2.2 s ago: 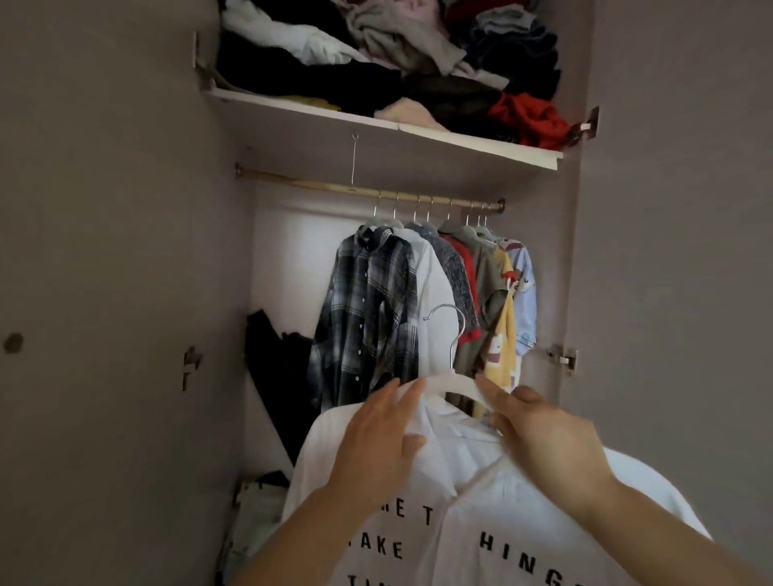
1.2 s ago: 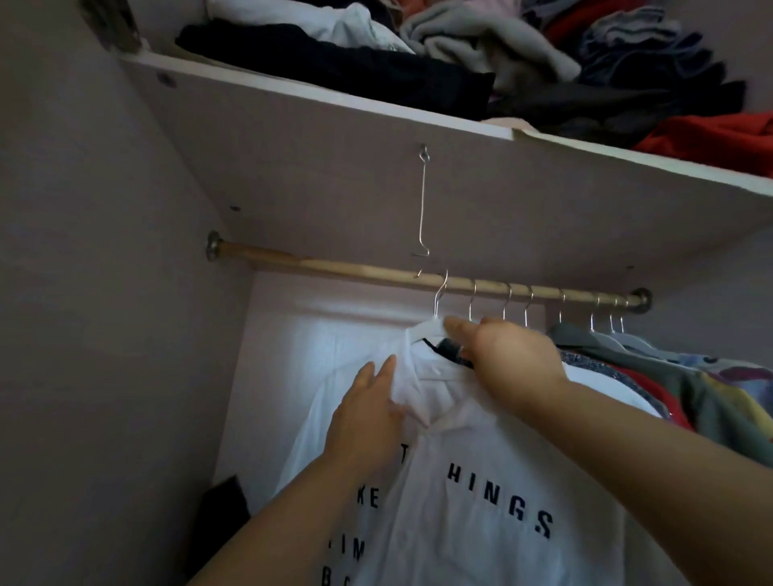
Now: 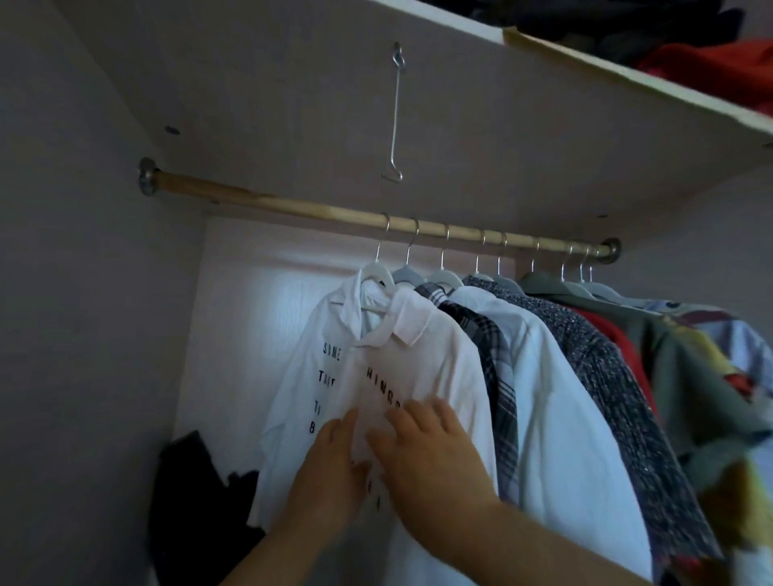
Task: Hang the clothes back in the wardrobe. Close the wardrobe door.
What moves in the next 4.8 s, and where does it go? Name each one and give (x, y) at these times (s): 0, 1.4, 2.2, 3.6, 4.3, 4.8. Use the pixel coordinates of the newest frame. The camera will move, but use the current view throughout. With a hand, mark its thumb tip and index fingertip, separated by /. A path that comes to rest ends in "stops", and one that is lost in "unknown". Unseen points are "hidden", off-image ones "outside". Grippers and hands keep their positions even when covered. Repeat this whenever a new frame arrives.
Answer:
white wardrobe door with gold swirls: hidden hidden hidden (176, 400) (153, 364) (165, 401)

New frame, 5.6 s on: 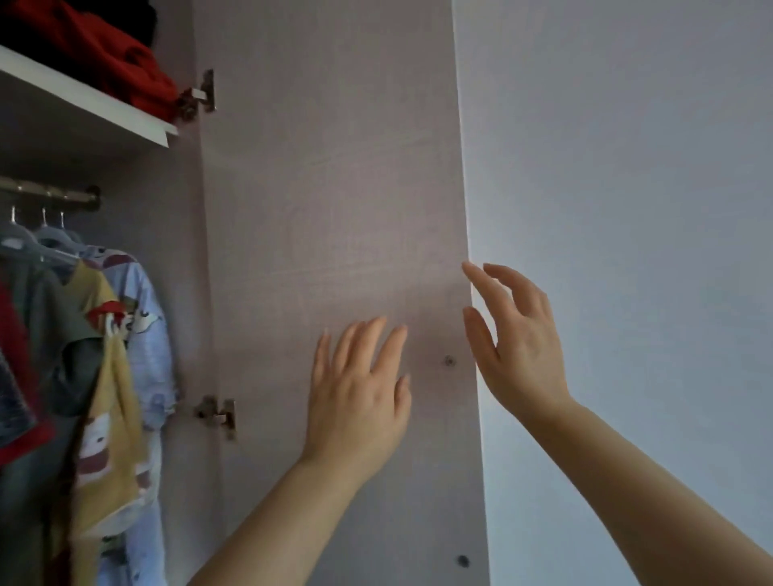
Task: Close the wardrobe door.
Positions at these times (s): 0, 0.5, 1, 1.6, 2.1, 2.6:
white wardrobe door with gold swirls: (344, 290) (358, 284) (354, 326) (147, 322) (91, 301) (70, 300)
left hand: (399, 374)/(393, 331) (493, 263)/(490, 223) (443, 264)/(425, 239) (81, 257)/(52, 203) outside outside
right hand: (475, 303)/(474, 262) (488, 346)/(469, 312) (478, 365)/(471, 316) (61, 543)/(125, 395) outside outside

